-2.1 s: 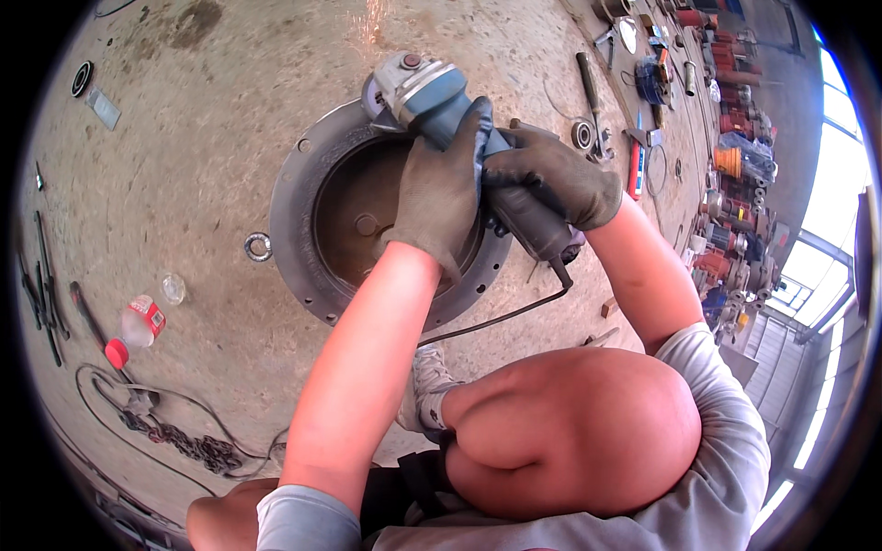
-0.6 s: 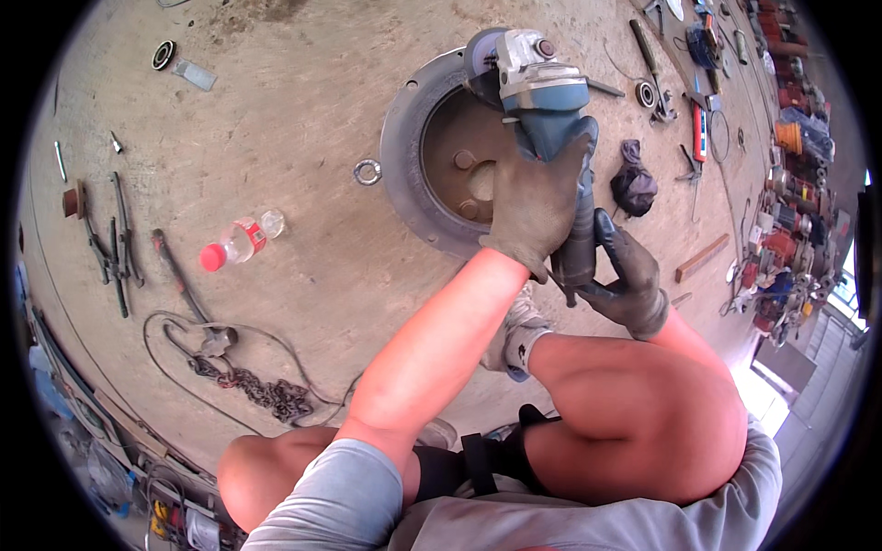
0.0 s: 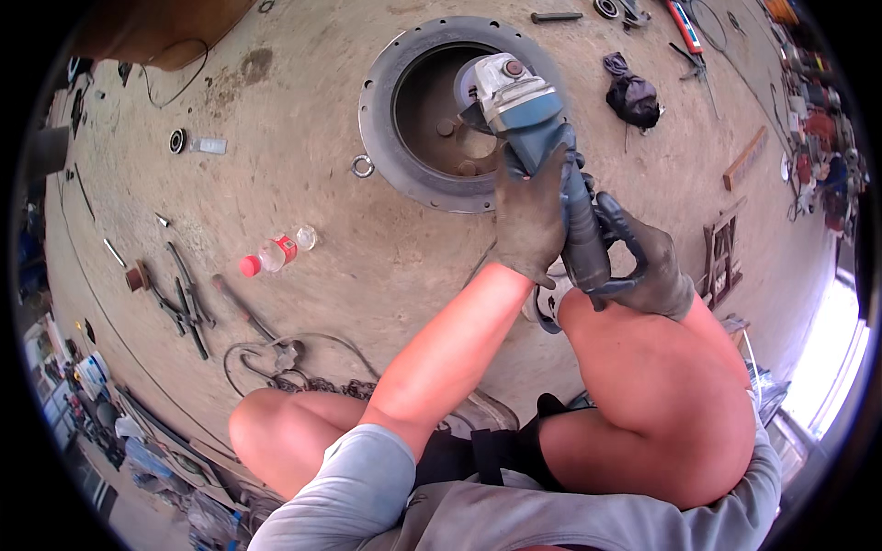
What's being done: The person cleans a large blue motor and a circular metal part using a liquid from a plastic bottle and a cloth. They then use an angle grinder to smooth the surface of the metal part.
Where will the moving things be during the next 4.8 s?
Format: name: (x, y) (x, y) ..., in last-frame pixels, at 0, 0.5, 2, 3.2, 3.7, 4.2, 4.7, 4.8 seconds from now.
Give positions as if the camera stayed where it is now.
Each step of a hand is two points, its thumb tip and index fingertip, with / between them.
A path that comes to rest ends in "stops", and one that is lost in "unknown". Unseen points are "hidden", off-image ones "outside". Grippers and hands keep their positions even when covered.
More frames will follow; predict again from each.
blue and black angle grinder: (547, 158) (547, 140) (163, 389) hidden hidden hidden hidden hidden
dark purple cloth: (631, 95) (631, 95) (631, 95) (631, 95) (631, 95) (616, 89) (640, 132) (642, 157)
left hand: (562, 160)/(553, 136) (569, 159)/(565, 125) (145, 377)/(151, 379) (342, 415)/(348, 420) (220, 331)/(226, 340) (466, 215)/(452, 130) (655, 173)/(608, 101) (650, 175)/(613, 118)
right hand: (591, 289)/(606, 198) (577, 261)/(618, 176) (597, 179)/(597, 147) (656, 143)/(657, 126) (690, 217)/(727, 218) (631, 84)/(663, 93) (688, 138)/(680, 107) (680, 152)/(670, 118)

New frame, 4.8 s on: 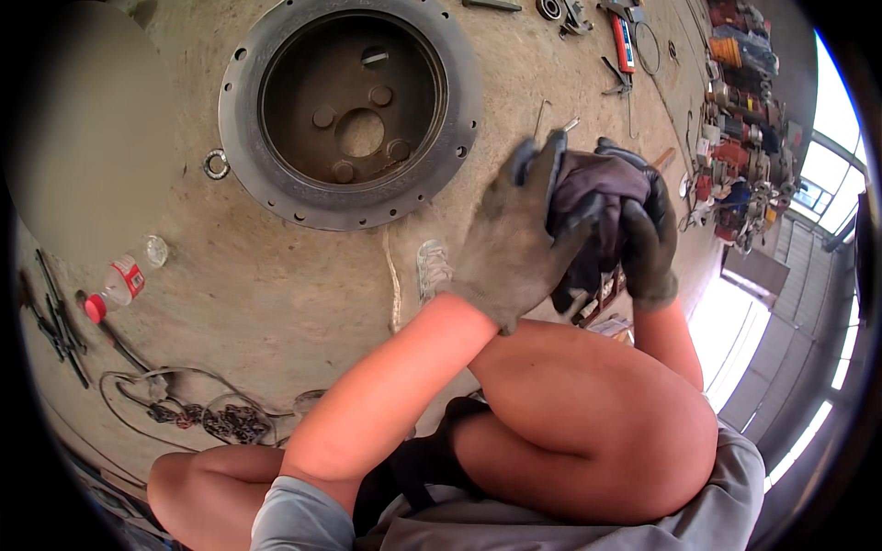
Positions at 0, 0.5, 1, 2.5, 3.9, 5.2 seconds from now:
dark purple cloth: (595, 207) (498, 181) (454, 84) (454, 90) (453, 199) (288, 133)
left hand: (591, 222)/(561, 144) (517, 244)/(501, 184) (436, 245)/(416, 211) (291, 207)/(284, 178) (272, 139)/(285, 134) (262, 172)/(264, 161)
right hand: (628, 198)/(622, 154) (502, 176)/(495, 142) (450, 86)/(451, 73) (454, 119)/(434, 118) (404, 172)/(392, 161) (273, 87)/(282, 88)

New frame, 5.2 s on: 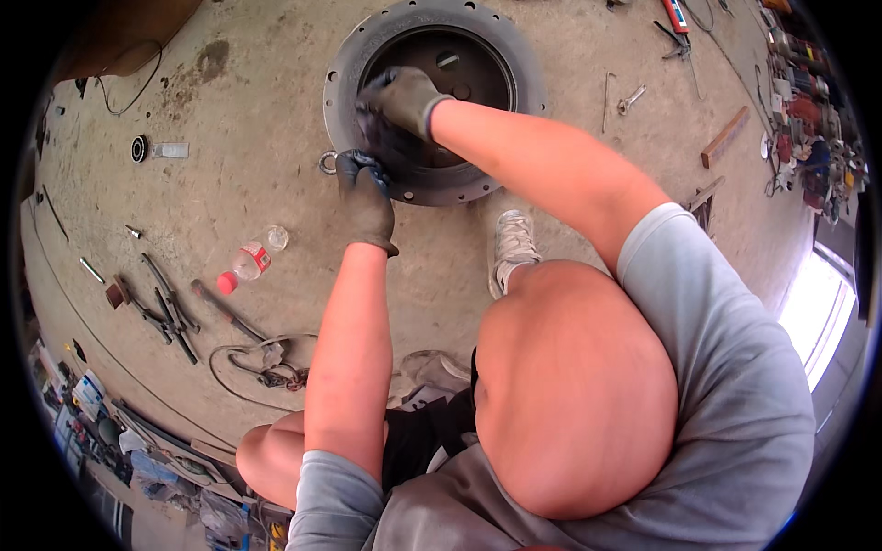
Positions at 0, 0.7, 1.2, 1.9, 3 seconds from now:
dark purple cloth: (386, 135) (393, 150) (367, 67) (401, 48) (543, 196)
left hand: (370, 168)/(371, 160) (372, 166)/(375, 147) (372, 164)/(373, 156) (367, 164)/(368, 157) (567, 230)/(541, 168)
right hand: (365, 101)/(372, 100) (372, 120)/(375, 115) (390, 47)/(393, 50) (432, 67)/(432, 56) (577, 161)/(572, 118)

